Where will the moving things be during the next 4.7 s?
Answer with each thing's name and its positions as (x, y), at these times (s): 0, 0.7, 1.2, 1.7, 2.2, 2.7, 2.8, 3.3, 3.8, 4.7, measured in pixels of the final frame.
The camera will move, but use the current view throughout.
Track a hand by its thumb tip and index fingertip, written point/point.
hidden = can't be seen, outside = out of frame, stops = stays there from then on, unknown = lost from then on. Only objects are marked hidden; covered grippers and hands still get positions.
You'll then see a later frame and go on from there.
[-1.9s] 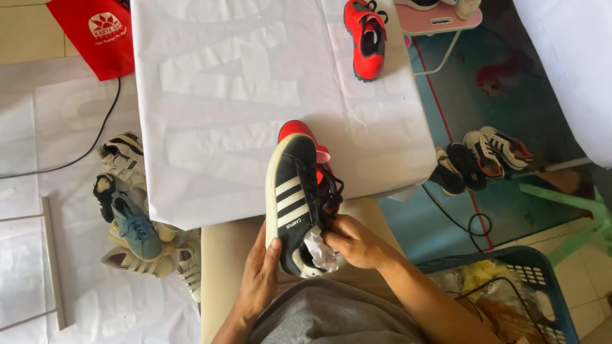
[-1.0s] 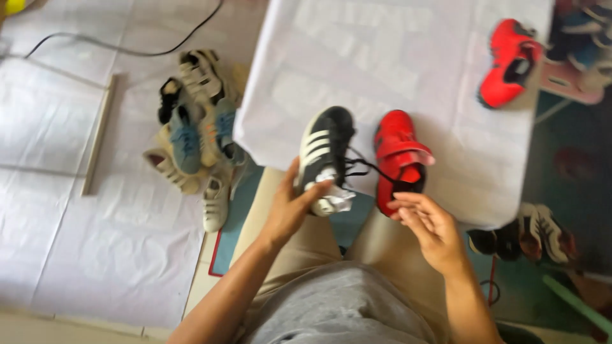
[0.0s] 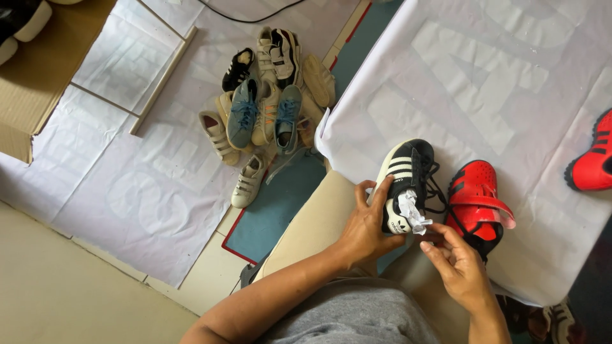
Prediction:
black sneaker with white stripes: (406, 185) (427, 206) (431, 203) (472, 226) (460, 221) (461, 209) (455, 203) (431, 196) (430, 193) (434, 192)
left hand: (404, 240)/(390, 175) (418, 264)/(422, 202) (414, 209)/(404, 183) (455, 251)/(459, 228) (457, 247)/(449, 210) (445, 199)/(437, 211) (439, 195)/(427, 195) (421, 201)/(404, 178) (422, 209)/(411, 182) (429, 201)/(435, 193)
right hand: (425, 246)/(425, 227) (443, 229)/(452, 209) (453, 245)/(455, 232) (487, 291)/(493, 283) (527, 277)/(526, 277) (481, 242)/(495, 220) (479, 241)/(495, 219) (465, 254)/(489, 238) (458, 260)/(495, 241) (501, 261)/(497, 258)

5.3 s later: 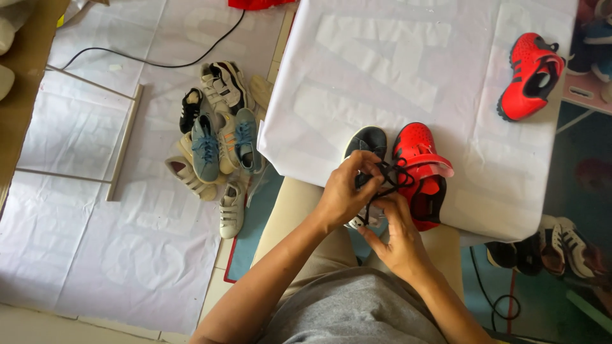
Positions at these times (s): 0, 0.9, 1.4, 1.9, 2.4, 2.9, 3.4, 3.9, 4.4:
black sneaker with white stripes: (366, 172) (363, 169) (364, 168) (371, 170) (369, 173) (370, 171) (371, 170) (381, 169) (386, 167)
left hand: (380, 180)/(378, 163) (369, 187)/(370, 179) (382, 208)/(372, 203) (385, 218)/(379, 211) (349, 184)/(350, 176) (360, 191)/(363, 177) (371, 211)/(379, 205) (365, 200)/(368, 193) (369, 204)/(374, 202)
right hand: (357, 226)/(373, 204) (355, 224)/(371, 203) (364, 219)/(379, 194) (366, 224)/(385, 190) (358, 223)/(398, 183) (359, 225)/(369, 192) (365, 223)/(380, 193) (374, 218)/(393, 191) (383, 219)/(399, 194)

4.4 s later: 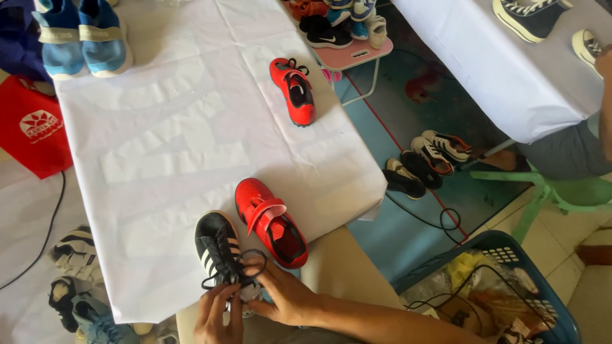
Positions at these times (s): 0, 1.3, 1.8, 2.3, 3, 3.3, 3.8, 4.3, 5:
black sneaker with white stripes: (221, 256) (224, 257) (226, 257) (224, 258) (223, 258) (226, 257) (245, 242) stops
left hand: (235, 293)/(238, 287) (254, 303)/(251, 287) (253, 307)/(244, 297) (253, 305)/(241, 304) (257, 301)/(250, 297) (255, 304)/(249, 300) (261, 289)/(255, 290) (243, 275)/(236, 266) (229, 279)/(230, 272)
right hand: (244, 304)/(241, 273) (252, 300)/(250, 266) (253, 295)/(253, 280) (253, 295)/(254, 280) (256, 291)/(253, 277) (257, 293)/(255, 277) (265, 286)/(268, 267) stops

